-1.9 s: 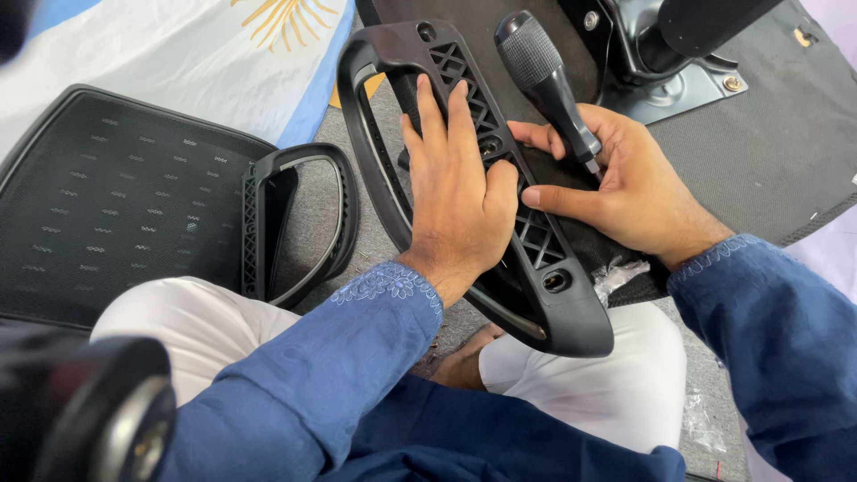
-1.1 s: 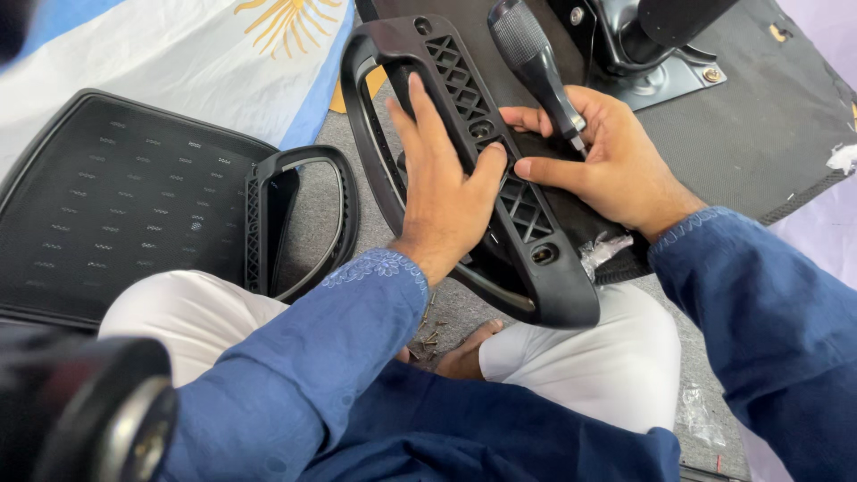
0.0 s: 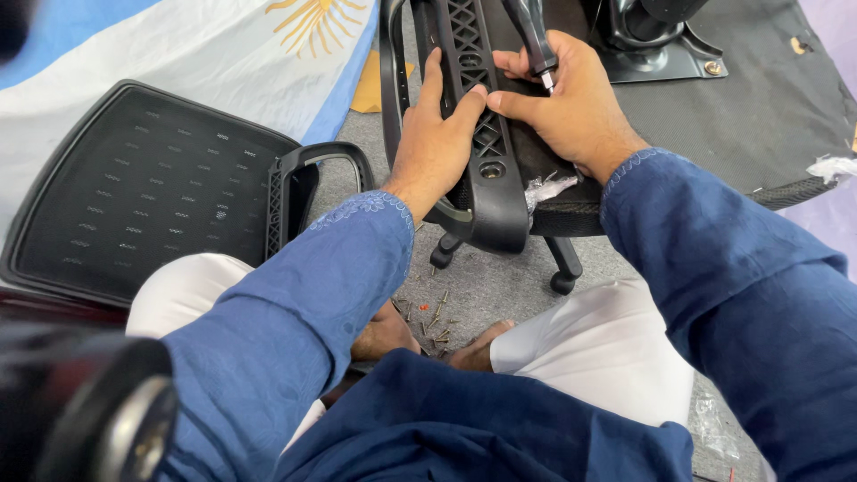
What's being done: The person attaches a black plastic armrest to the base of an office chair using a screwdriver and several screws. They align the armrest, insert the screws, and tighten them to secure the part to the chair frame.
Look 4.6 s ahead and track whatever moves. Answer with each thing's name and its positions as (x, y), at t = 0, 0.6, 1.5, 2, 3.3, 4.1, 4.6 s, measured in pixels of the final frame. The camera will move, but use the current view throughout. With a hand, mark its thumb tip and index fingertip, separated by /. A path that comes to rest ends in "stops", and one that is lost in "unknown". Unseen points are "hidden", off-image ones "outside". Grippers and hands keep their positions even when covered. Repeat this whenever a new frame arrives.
black plastic armrest: (469, 94) (466, 90) (500, 73) (542, 175) stops
black-handled screwdriver: (536, 43) (538, 45) (563, 39) (444, 131) (322, 202) (361, 214) (377, 216)
left hand: (476, 93)/(431, 49) (477, 94)/(432, 46) (511, 78)/(447, 37) (426, 160)/(384, 91) (329, 205)/(334, 205) (365, 215)/(370, 217) (381, 223)/(378, 227)
right hand: (492, 101)/(509, 66) (496, 96)/(515, 61) (531, 59)/(543, 65) (463, 167)/(451, 127) (410, 226)/(411, 225) (402, 217)/(406, 216) (407, 232)/(406, 224)

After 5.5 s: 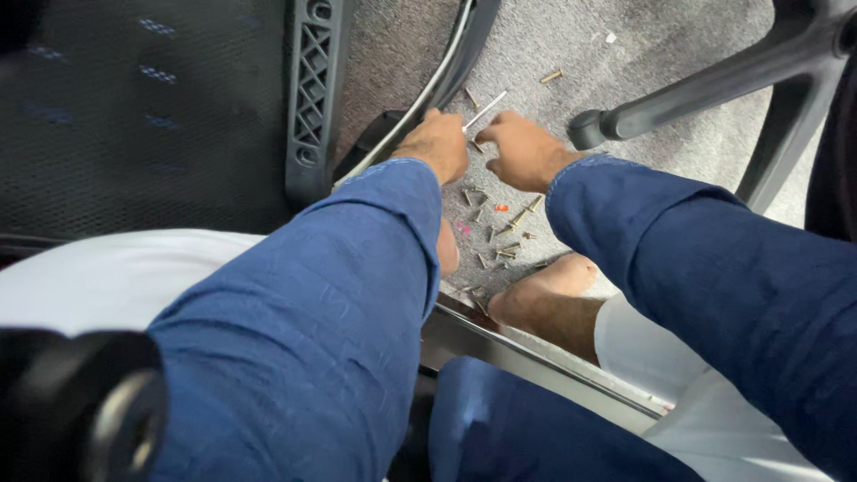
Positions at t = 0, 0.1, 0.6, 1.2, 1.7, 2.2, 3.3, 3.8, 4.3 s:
black-handled screwdriver: (463, 130) (462, 127) (459, 134) (444, 111) (445, 111) (455, 107) (452, 85) (466, 81) (601, 15)
pair of brass screws: hidden hidden hidden hidden hidden hidden hidden (496, 92) (651, 21)
left hand: (451, 153)/(456, 133) (445, 155)/(453, 132) (435, 156)/(446, 134) (434, 145)/(437, 127) (432, 136)/(429, 129) (449, 132)/(443, 123) (459, 105)/(458, 100) (484, 102)/(472, 100) (662, 41)/(634, 43)
right hand: (493, 168)/(476, 140) (491, 175)/(467, 145) (474, 167)/(464, 151) (497, 145)/(498, 140) (476, 142)/(481, 139) (499, 100)/(493, 98) (507, 107)/(504, 89) (517, 79)/(495, 87) (649, 27)/(602, 17)

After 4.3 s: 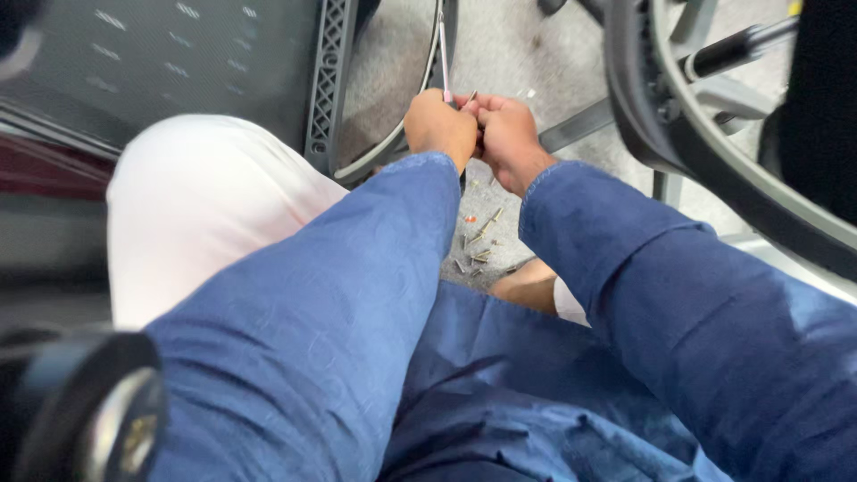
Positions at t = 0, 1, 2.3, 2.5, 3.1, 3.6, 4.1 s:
black plastic armrest: (663, 114) (663, 114) outside (634, 15) (633, 26) (635, 19) (627, 2)
black-handled screwdriver: (447, 96) (787, 55) (626, 119) (627, 121) (646, 35) (702, 70) (692, 63)
brass screw: hidden (765, 99) hidden hidden outside outside outside
pair of brass screws: (473, 100) (792, 135) outside outside outside outside outside
left hand: (472, 102)/(465, 106) (855, 78)/(813, 71) (766, 67)/(697, 93) (767, 90)/(697, 117) (734, 114)/(616, 113) (778, 112)/(693, 113) (780, 101)/(697, 101)
right hand: (472, 102)/(455, 102) (838, 72)/(794, 59) outside outside outside outside outside

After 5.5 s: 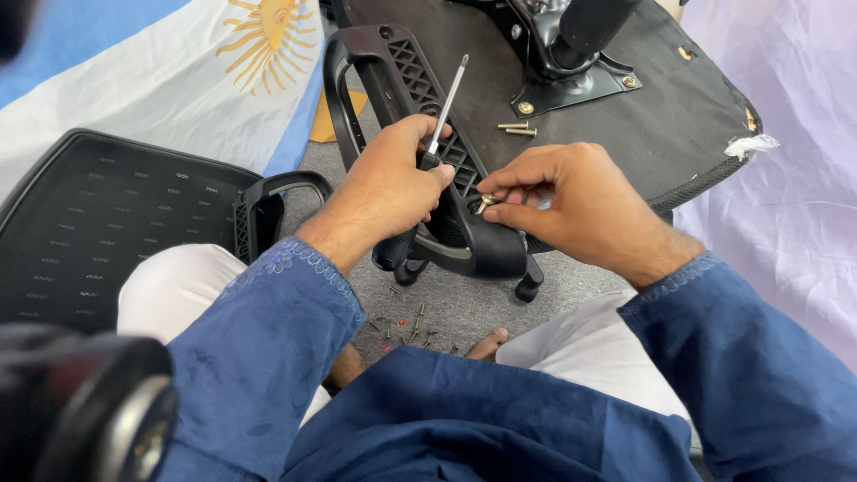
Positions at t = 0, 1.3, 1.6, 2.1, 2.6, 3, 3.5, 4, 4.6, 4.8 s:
left hand: (452, 171)/(444, 135) (458, 197)/(451, 144) (458, 196)/(449, 144) (457, 199)/(448, 147) (457, 191)/(442, 141) (463, 197)/(444, 137) stops
right hand: (490, 212)/(484, 189) (500, 212)/(488, 196) (495, 216)/(487, 199) (488, 223)/(489, 204) (489, 281)/(501, 182) (486, 280)/(498, 186) (494, 218)/(486, 179) (475, 219)/(482, 204) (474, 225)/(479, 193) (480, 220)/(477, 200)

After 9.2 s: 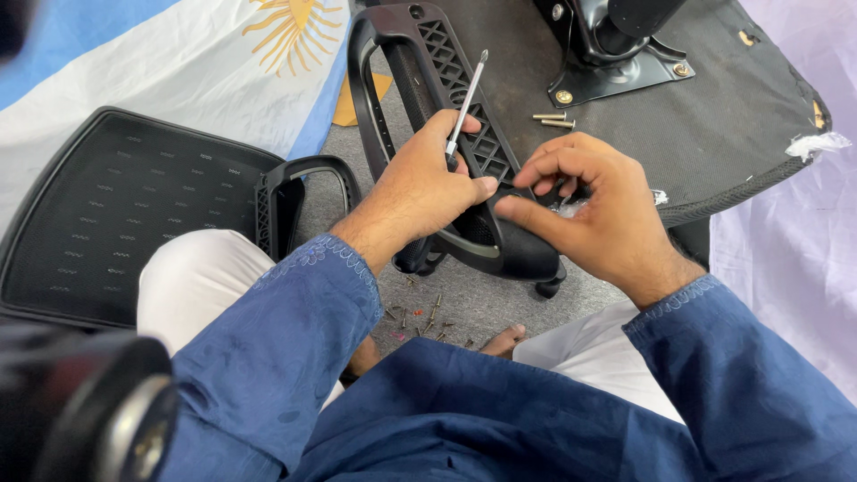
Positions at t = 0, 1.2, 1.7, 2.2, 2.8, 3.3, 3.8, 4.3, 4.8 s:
right hand: (509, 209)/(515, 186) (513, 212)/(514, 187) (515, 215)/(500, 198) (510, 220)/(503, 197) (511, 213)/(515, 182) (511, 216)/(503, 192) stops

